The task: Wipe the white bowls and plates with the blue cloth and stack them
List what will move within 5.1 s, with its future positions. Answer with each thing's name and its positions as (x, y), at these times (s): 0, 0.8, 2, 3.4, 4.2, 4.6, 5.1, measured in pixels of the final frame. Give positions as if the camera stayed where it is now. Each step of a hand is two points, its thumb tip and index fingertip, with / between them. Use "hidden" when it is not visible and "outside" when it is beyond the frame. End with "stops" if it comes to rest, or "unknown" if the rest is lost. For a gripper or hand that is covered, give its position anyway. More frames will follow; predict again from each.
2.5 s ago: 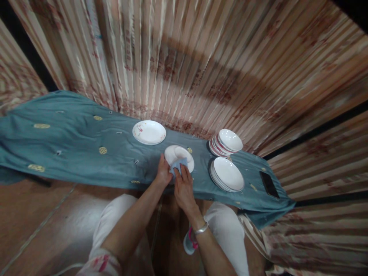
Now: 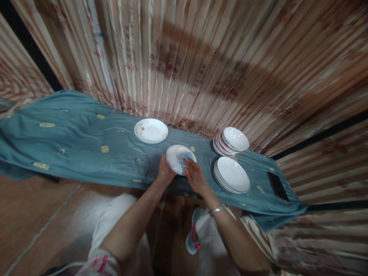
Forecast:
blue cloth: (185, 159) (184, 152) (193, 151) (172, 150) (190, 149) (198, 160) (185, 169)
right hand: (184, 168)/(182, 161) (181, 160)/(179, 153) (192, 155)/(188, 151) (168, 159)/(167, 152) (191, 152)/(189, 148) (197, 166)/(196, 159) (184, 182)/(182, 170)

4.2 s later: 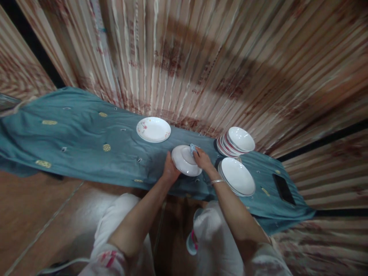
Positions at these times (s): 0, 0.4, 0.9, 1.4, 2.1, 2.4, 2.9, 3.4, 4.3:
plain white plate: (187, 160) (186, 160) (188, 160) (191, 154) (200, 161) (198, 163) (187, 161) (186, 164) (187, 165)
blue cloth: (193, 149) (201, 161) (188, 169) (201, 158) (225, 158) (223, 160) (215, 157) (179, 162) (173, 160)
left hand: (170, 151)/(181, 148) (170, 152)/(182, 149) (172, 151)/(184, 149) (178, 150)/(187, 150) (183, 156)/(181, 154) (185, 160)/(186, 163) (175, 160)/(175, 165) (172, 162)/(169, 156) (171, 160)/(171, 157)
right hand: (194, 152)/(192, 148) (200, 167)/(199, 160) (186, 183)/(185, 170) (206, 166)/(202, 153) (217, 158)/(214, 164) (215, 158)/(213, 163) (215, 158)/(210, 159) (185, 168)/(182, 163) (174, 164)/(169, 158)

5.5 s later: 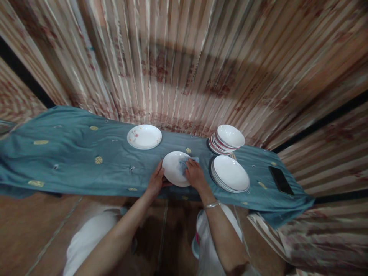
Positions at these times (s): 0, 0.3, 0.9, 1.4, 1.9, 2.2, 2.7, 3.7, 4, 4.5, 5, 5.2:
plain white plate: (179, 169) (179, 168) (181, 168) (180, 168) (180, 169) (180, 169) (180, 168) (192, 164) (213, 165) (235, 168) (232, 171) (232, 171)
blue cloth: (186, 163) (181, 161) (168, 166) (179, 177) (189, 168) (182, 163) (172, 171) (217, 188) (230, 194) (247, 196) (247, 199) (247, 199)
left hand: (167, 167)/(163, 161) (166, 167)/(163, 161) (165, 168)/(163, 161) (166, 168)/(164, 161) (167, 167)/(165, 160) (167, 167)/(164, 161) (166, 167)/(164, 161) (175, 164)/(172, 158) (195, 163)/(190, 156) (218, 164)/(218, 157) (216, 167)/(215, 160) (216, 167)/(214, 160)
right hand: (187, 169)/(184, 163) (179, 167)/(179, 156) (166, 174)/(162, 165) (179, 184)/(173, 184) (190, 174)/(184, 173) (181, 171)/(175, 166) (175, 180)/(168, 179) (219, 171)/(215, 174) (231, 174)/(228, 168) (251, 181)/(249, 174) (247, 183)/(247, 179) (246, 183)/(247, 178)

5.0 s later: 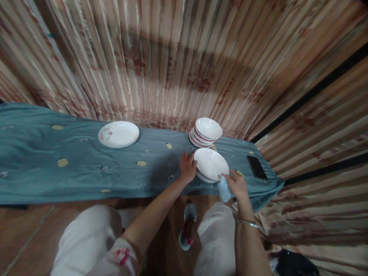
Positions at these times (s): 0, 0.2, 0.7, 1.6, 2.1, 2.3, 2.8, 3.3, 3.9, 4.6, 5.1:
blue cloth: (225, 189) (225, 189) (224, 189) (225, 189) (184, 183) (157, 177) (135, 159) (133, 155) (139, 158) (163, 188) (179, 171)
white floral plate: (118, 133) (118, 133) (118, 133) (118, 133) (118, 133) (118, 133) (118, 133) (119, 136) (126, 139) (158, 162) (162, 167)
left hand: (195, 161)/(195, 155) (195, 161)/(194, 154) (195, 160)/(194, 154) (196, 161)/(191, 153) (165, 169)/(161, 161) (150, 166)/(149, 160) (132, 161)/(137, 157) (122, 155)/(128, 151) (119, 153)/(128, 149) (148, 169)/(146, 166) (150, 173)/(149, 168)
right hand: (224, 174)/(225, 170) (224, 174)/(225, 169) (225, 173)/(226, 168) (223, 172)/(226, 169) (183, 169)/(179, 167) (152, 164)/(150, 160) (133, 148)/(131, 141) (131, 147)/(133, 147) (135, 150)/(137, 150) (162, 178)/(162, 179) (183, 160)/(182, 157)

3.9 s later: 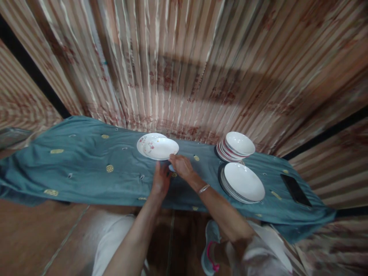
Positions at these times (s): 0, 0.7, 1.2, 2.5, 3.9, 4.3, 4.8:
blue cloth: (172, 167) (197, 201) (213, 184) (203, 169) (193, 188) (204, 183) (205, 171)
white floral plate: (162, 149) (192, 173) (197, 179) stops
left hand: (157, 162)/(163, 158) (184, 180)/(181, 176) (186, 184)/(183, 179) (183, 180)/(178, 173) (184, 179)/(183, 172) (184, 180)/(179, 172) (184, 179)/(180, 172)
right hand: (169, 160)/(170, 159) (196, 191)/(194, 191) (218, 174)/(215, 170) (202, 174)/(198, 168) (194, 190)/(186, 191) (206, 190)/(200, 194) (205, 178)/(201, 179)

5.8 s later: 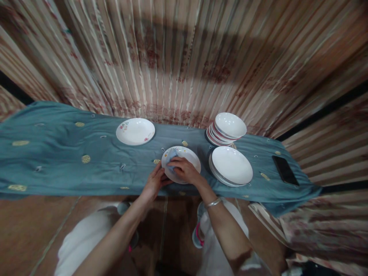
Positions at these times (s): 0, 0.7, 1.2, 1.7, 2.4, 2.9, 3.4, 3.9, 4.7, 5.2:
blue cloth: (172, 159) (187, 169) (188, 160) (177, 159) (183, 172) (193, 165) (192, 154) (182, 150) (162, 156) (161, 166)
left hand: (167, 167)/(164, 160) (167, 167)/(165, 159) (167, 167)/(164, 159) (167, 167)/(164, 159) (166, 168)/(162, 160) (167, 167)/(163, 159) (167, 167)/(163, 159) (166, 168)/(162, 160) (166, 167)/(164, 160) (156, 162)/(168, 162)
right hand: (175, 169)/(165, 167) (190, 175)/(184, 178) (191, 167)/(186, 166) (181, 167)/(173, 163) (186, 179)/(180, 177) (193, 169)/(190, 169) (194, 158)/(191, 151) (184, 156)/(182, 145) (168, 163)/(158, 158) (167, 173)/(162, 171)

